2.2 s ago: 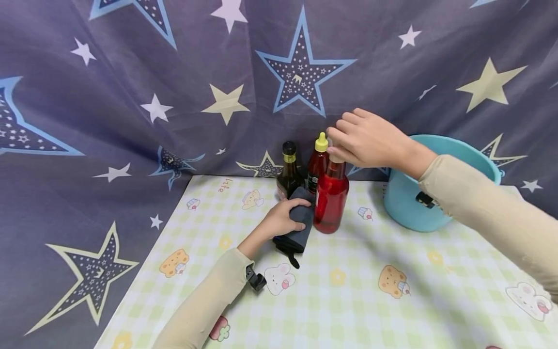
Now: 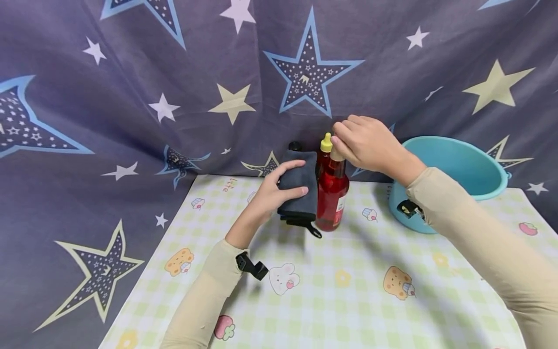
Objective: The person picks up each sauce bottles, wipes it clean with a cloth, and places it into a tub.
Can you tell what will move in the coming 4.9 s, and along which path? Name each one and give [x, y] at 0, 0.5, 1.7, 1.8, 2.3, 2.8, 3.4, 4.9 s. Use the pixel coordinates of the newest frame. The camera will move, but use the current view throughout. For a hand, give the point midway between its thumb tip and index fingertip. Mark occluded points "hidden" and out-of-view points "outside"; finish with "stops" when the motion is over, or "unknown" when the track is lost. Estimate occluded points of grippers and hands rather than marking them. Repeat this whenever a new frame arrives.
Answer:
dark gray folded cloth: [298, 186] [316, 166] [316, 171] [315, 172] [314, 171] [313, 181] [304, 193] [303, 208]
left hand: [300, 175] [313, 148] [319, 155] [318, 156] [318, 155] [317, 166] [307, 181] [305, 197]

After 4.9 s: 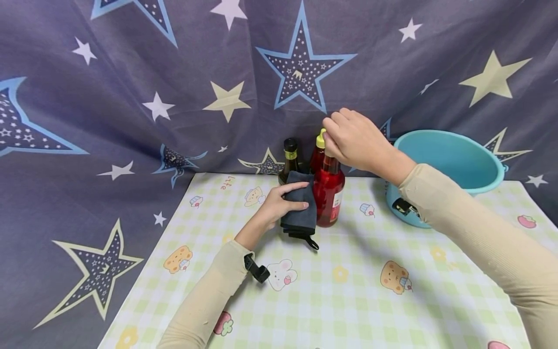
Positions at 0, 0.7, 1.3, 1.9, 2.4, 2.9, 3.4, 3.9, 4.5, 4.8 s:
dark gray folded cloth: [299, 205] [300, 209] [300, 214] [300, 226] [298, 226] [289, 205] [305, 167] [310, 168] stops
left hand: [301, 193] [302, 197] [301, 203] [302, 215] [301, 214] [293, 192] [300, 152] [308, 153] stops

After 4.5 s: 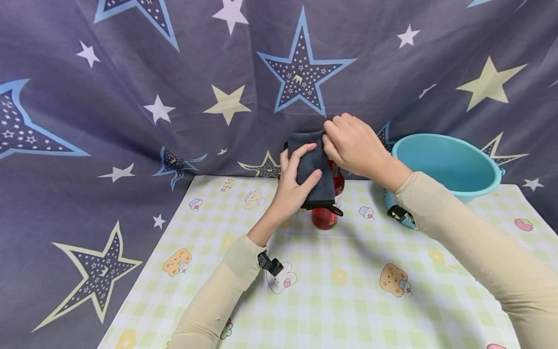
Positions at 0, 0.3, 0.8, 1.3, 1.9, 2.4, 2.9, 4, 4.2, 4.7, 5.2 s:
dark gray folded cloth: [311, 171] [312, 172] [309, 179] [305, 185] [302, 192] [300, 198] [300, 204] [296, 216] [295, 219] [295, 227] [291, 225]
left hand: [312, 157] [311, 159] [310, 166] [307, 175] [303, 182] [302, 188] [302, 193] [300, 206] [300, 210] [299, 219] [297, 215]

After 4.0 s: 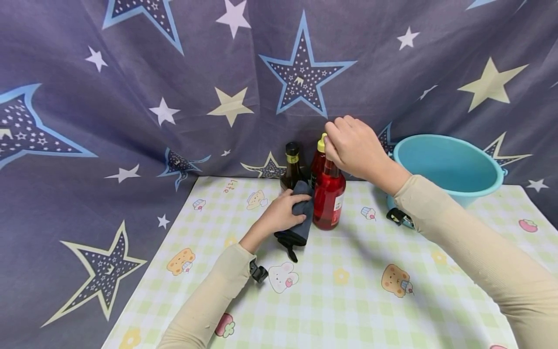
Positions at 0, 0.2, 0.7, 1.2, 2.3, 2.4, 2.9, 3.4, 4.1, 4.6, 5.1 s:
tall red glass sauce bottle: [330, 194] [330, 194] [330, 194] [330, 194] [331, 211] [332, 211] [329, 212] [329, 214] [339, 188] [338, 191] [335, 192]
dark gray folded cloth: [298, 216] [297, 219] [297, 227] [293, 225] [310, 166] [311, 166] [314, 167] [313, 169] [312, 174] [311, 179] [309, 184]
left hand: [302, 206] [302, 210] [301, 219] [299, 216] [305, 150] [306, 150] [310, 153] [310, 155] [309, 160] [309, 164] [307, 170]

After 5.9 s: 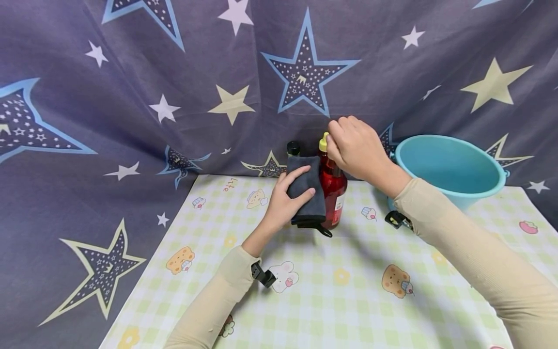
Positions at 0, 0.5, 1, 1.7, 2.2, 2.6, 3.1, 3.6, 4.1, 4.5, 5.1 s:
dark gray folded cloth: [306, 191] [305, 196] [304, 200] [304, 203] [304, 206] [304, 208] [303, 208] [304, 211] [304, 213] [305, 218] [304, 226]
left hand: [305, 177] [304, 183] [304, 188] [304, 191] [304, 193] [304, 195] [305, 197] [305, 199] [306, 202] [306, 206] [305, 215]

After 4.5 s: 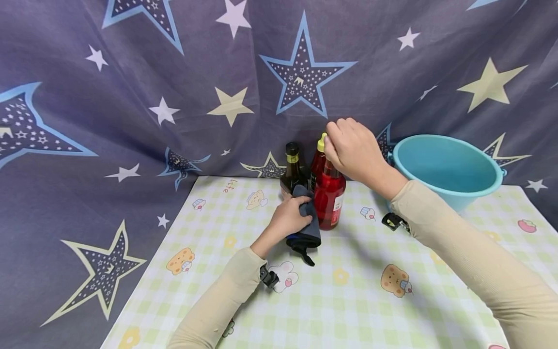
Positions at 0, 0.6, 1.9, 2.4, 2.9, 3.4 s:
tall red glass sauce bottle: [330, 194] [330, 194] [327, 194] [328, 194] [329, 191] [380, 114]
dark gray folded cloth: [304, 218] [303, 226] [293, 185] [299, 177] [297, 176] [290, 169]
left hand: [305, 207] [304, 215] [299, 178] [301, 169] [300, 168] [293, 158]
right hand: [324, 139] [323, 139] [322, 146] [321, 145] [326, 140] [389, 21]

